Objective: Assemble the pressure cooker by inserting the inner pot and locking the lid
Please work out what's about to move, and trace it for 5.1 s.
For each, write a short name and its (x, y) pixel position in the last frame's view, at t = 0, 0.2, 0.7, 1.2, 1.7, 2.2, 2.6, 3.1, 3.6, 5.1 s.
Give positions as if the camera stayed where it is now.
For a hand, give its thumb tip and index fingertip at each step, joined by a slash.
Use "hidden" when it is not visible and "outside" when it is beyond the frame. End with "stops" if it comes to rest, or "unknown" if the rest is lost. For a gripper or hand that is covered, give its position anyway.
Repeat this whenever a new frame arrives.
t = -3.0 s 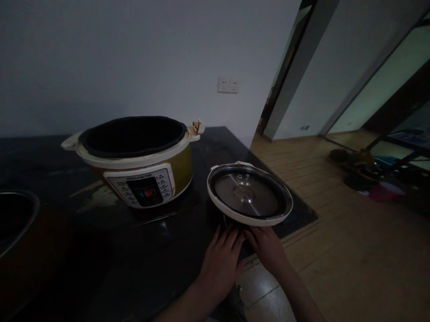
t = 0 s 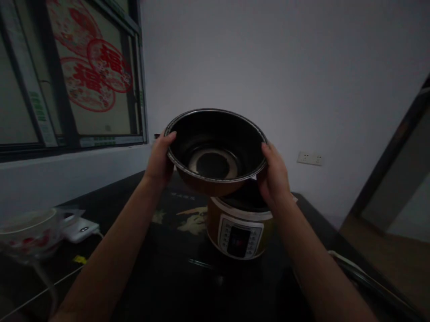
orange inner pot with black interior: (216, 152) (248, 153) (256, 171) (249, 181) (247, 189) (244, 196) (243, 197) (242, 198) (241, 197) (263, 201)
left hand: (178, 131)/(185, 126) (216, 126)/(225, 127) (236, 166)/(237, 150) (230, 171)/(232, 160) (228, 183)/(231, 170) (224, 191)/(230, 178) (223, 196)/(228, 178) (219, 178)/(221, 178) (220, 178)/(223, 179) outside
right hand: (261, 144)/(255, 135) (289, 134)/(282, 133) (286, 154)/(286, 157) (273, 166)/(274, 168) (276, 185)/(274, 187) (272, 193)/(270, 191) (271, 195)/(268, 192) (265, 187)/(268, 184) (265, 193)/(263, 189) unknown

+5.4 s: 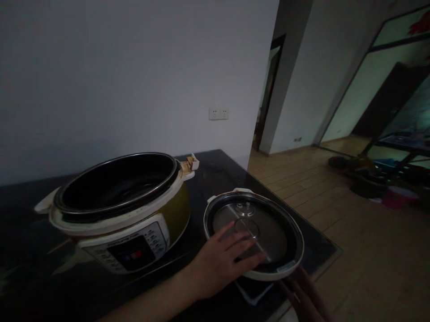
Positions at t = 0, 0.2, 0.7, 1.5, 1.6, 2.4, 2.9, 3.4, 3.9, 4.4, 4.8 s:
white and maroon cooker lid: (253, 233) (254, 235) (252, 224) (260, 191) (254, 171) outside (137, 139) (134, 174) (134, 180) (135, 185) (136, 185)
left hand: (247, 268)/(265, 255) (250, 262)/(269, 258) (250, 252)/(266, 241) (263, 209)/(260, 193) (258, 196)/(248, 174) unknown

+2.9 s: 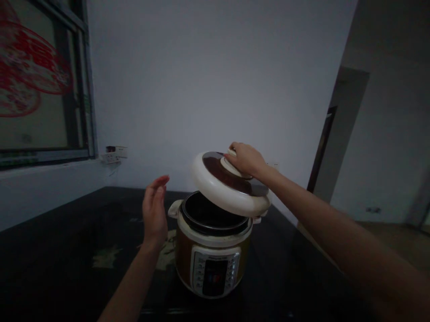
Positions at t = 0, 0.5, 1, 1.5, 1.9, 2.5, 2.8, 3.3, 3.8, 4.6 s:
white and maroon cooker lid: (230, 182) (217, 204) (214, 209) stops
left hand: (165, 188)/(166, 180) (176, 193)/(180, 188) (181, 193)/(185, 189) (182, 193)/(186, 191) stops
right hand: (226, 154)/(230, 151) (204, 180)/(207, 177) (204, 184)/(208, 180) (205, 187)/(208, 183) (204, 187)/(208, 184) (204, 189)/(208, 184) (204, 189)/(209, 184) (201, 187)/(210, 184) (203, 190)/(209, 184) (205, 187)/(209, 185)

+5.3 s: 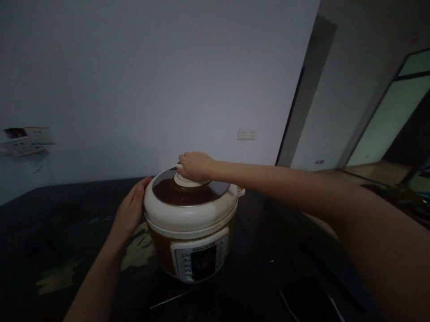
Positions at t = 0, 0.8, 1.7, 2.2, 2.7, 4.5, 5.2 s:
left hand: (144, 183)/(150, 179) (143, 184)/(152, 179) (146, 183)/(154, 179) (145, 192)/(139, 183) (142, 194)/(153, 192) unknown
right hand: (176, 170)/(181, 164) (177, 169)/(183, 166) (176, 177)/(177, 168) (237, 146)/(232, 139) (243, 183)/(237, 181) unknown

